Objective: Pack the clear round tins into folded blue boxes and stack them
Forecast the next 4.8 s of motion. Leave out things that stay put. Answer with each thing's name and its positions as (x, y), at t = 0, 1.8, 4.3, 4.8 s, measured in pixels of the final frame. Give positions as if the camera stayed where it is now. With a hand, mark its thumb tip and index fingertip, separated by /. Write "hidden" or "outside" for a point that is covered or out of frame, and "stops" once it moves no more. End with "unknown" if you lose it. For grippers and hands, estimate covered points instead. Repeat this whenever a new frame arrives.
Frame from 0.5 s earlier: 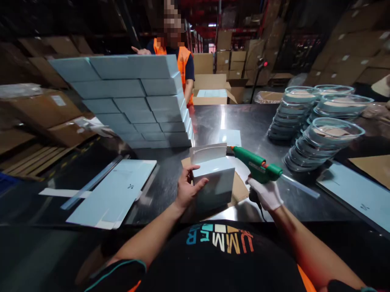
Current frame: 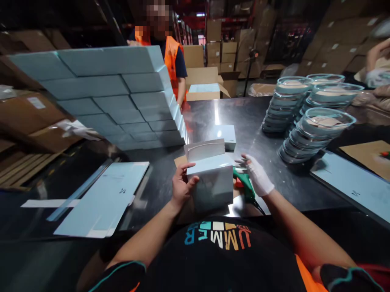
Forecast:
green glue gun: (245, 183) (245, 183) (235, 176) (247, 154)
light blue folding box: (210, 178) (226, 131) stops
light blue folding box: (107, 197) (117, 186) (202, 164) (205, 178)
left hand: (198, 177)/(193, 166) (114, 169)/(89, 176) (199, 174)/(190, 160) (194, 172)/(185, 159)

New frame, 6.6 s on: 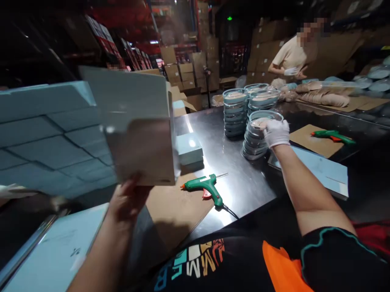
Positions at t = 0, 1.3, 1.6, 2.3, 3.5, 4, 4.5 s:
green glue gun: (205, 187) (205, 187) (205, 187) (205, 187) hidden (194, 171) (190, 186)
light blue folding box: (137, 130) (192, 184) (166, 194) (159, 201) (148, 196) (149, 205) (152, 206)
clear round tin: (263, 123) (187, 176) hidden hidden hidden hidden hidden
left hand: (152, 168)/(162, 167) (180, 205)/(171, 187) (169, 223)/(155, 204) (159, 219)/(153, 205) (153, 208)/(150, 198) (144, 208)/(143, 199) (141, 210)/(145, 199)
right hand: (258, 125)/(260, 128) (203, 168)/(197, 154) (179, 206)/(184, 169) (189, 174)/(190, 169) unknown

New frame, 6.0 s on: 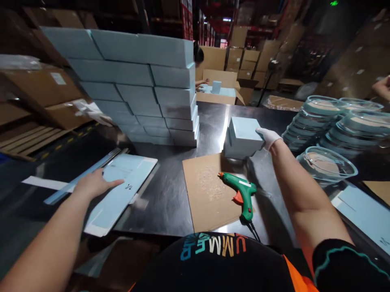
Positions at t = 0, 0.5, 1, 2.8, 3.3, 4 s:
green glue gun: (240, 189) (240, 189) (240, 189) (277, 205) (269, 177) (252, 216)
light blue folding box: hidden (169, 175) (215, 193) (209, 191) (211, 187) (223, 202)

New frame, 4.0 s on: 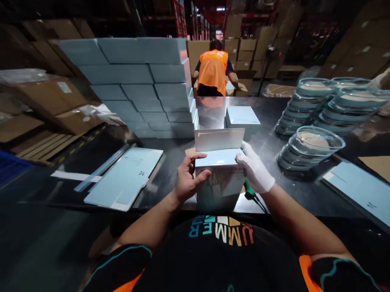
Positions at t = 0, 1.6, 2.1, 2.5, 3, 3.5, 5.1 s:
green glue gun: (249, 188) (249, 188) (249, 188) (249, 188) (249, 188) hidden (230, 173)
light blue folding box: (219, 170) (271, 142) (305, 153) (252, 157) (219, 169) (209, 172) (209, 166)
clear round tin: (318, 142) (314, 145) (320, 141) (329, 135) (217, 163) hidden hidden
left hand: (210, 171)/(203, 156) (247, 159)/(244, 159) (271, 159)/(272, 170) (228, 176)/(219, 152) (205, 191)/(195, 170) (201, 194)/(194, 170) (208, 175)/(202, 165)
right hand: (237, 151)/(231, 142) (300, 152)/(298, 151) (351, 147)/(348, 156) (377, 129)/(338, 130) (234, 188)/(241, 149) (223, 163)/(225, 157) (224, 185)/(231, 185)

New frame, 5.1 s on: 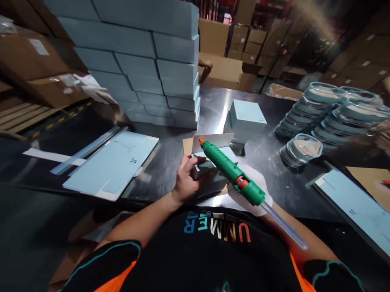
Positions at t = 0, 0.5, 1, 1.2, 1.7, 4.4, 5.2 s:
green glue gun: (235, 172) (248, 158) (239, 185) (239, 185) (239, 185) hidden (243, 166)
light blue folding box: (212, 162) (207, 165) (210, 165) (210, 167) (208, 168) (245, 99) (245, 99)
light blue folding box: (114, 164) (114, 164) (114, 164) (114, 164) (114, 164) (209, 153) (199, 157)
left hand: (210, 172)/(204, 161) (202, 168)/(195, 157) (204, 171)/(198, 158) (200, 175)/(198, 160) (200, 177)/(204, 167) (203, 166)/(193, 150) (178, 153)/(179, 139)
right hand: (226, 184)/(234, 185) (244, 160)/(238, 167) (230, 153)/(226, 147) (222, 157)/(220, 148) (221, 173)/(216, 166) (228, 144)/(221, 140) (243, 178)/(243, 172)

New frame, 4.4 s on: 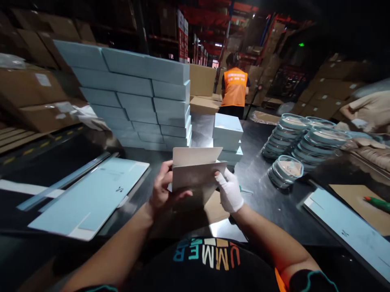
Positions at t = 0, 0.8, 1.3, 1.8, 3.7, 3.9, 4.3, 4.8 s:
green glue gun: hidden (233, 189) (239, 181) (249, 170) (236, 192) stops
light blue folding box: (196, 178) (176, 189) (196, 183) (198, 186) (226, 147) (211, 127) (305, 179) (254, 175)
clear round tin: (289, 169) (289, 169) (289, 169) (289, 169) (285, 169) (286, 169) (303, 168) (334, 166)
left hand: (191, 193)/(181, 177) (165, 183)/(167, 166) (197, 183)/(190, 170) (195, 184)/(188, 171) (175, 157)/(158, 130) (192, 163)/(189, 156) (264, 188)/(269, 186) (226, 191)/(219, 166)
right hand: (213, 170)/(208, 165) (234, 201)/(233, 195) unknown

